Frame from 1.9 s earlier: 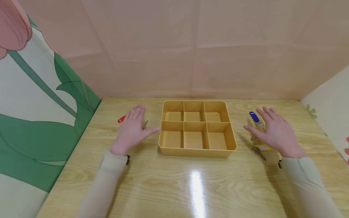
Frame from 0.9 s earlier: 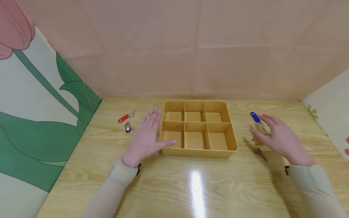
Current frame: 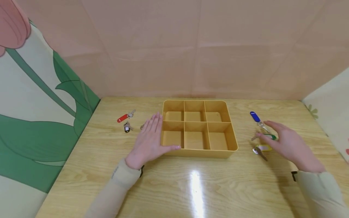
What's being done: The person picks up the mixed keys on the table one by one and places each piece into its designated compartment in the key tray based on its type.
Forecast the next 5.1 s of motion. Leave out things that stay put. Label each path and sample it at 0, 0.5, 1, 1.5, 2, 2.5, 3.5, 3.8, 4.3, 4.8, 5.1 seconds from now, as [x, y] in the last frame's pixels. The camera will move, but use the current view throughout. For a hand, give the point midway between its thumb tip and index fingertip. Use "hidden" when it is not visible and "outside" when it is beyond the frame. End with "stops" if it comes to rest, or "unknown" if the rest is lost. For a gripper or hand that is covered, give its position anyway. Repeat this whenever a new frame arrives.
key with green tag: [265, 136] [265, 136] [265, 136] [265, 136] [264, 136] [263, 136] [263, 137] [262, 137] [262, 133] [262, 129] [262, 125]
right hand: [268, 128] [275, 129] [274, 133] [274, 138] [274, 138] [273, 140] [274, 140] [273, 141] [273, 137] [272, 130] [273, 126]

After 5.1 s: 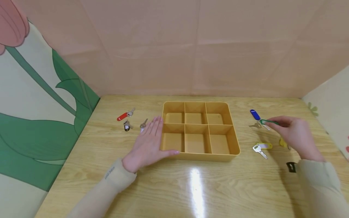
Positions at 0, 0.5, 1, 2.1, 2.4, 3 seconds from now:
key with green tag: [262, 123] [263, 119] [264, 116] [260, 116] [257, 116] [256, 114]
right hand: [273, 124] [275, 118] [276, 113] [270, 113] [269, 113] [268, 111]

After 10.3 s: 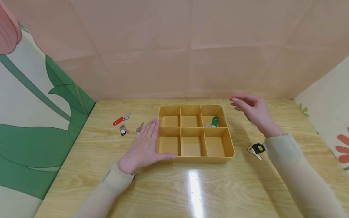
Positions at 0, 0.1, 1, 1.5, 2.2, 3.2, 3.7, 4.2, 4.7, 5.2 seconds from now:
right hand: [239, 98] [240, 99] [257, 99] [269, 99] [282, 103] [292, 115] [289, 122] [287, 128] [286, 131] [285, 133]

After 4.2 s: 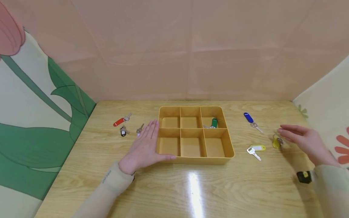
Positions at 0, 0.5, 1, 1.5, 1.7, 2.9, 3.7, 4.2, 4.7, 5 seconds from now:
key with rounded yellow fob: [278, 142] [278, 142] [278, 142] [277, 142] [277, 142] [276, 137] [269, 128] [265, 126] [262, 125] [259, 125]
right hand: [286, 129] [286, 132] [285, 134] [285, 135] [285, 136] [284, 131] [280, 124] [277, 122] [275, 121] [272, 121]

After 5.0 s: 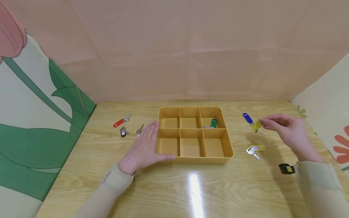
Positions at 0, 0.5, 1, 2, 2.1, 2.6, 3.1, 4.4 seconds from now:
key with rounded yellow fob: [257, 125] [251, 127] [248, 126] [241, 125] [241, 125] [237, 126] [234, 128] [216, 143]
right hand: [270, 121] [264, 122] [260, 121] [254, 120] [253, 120] [250, 122] [247, 123] [233, 129]

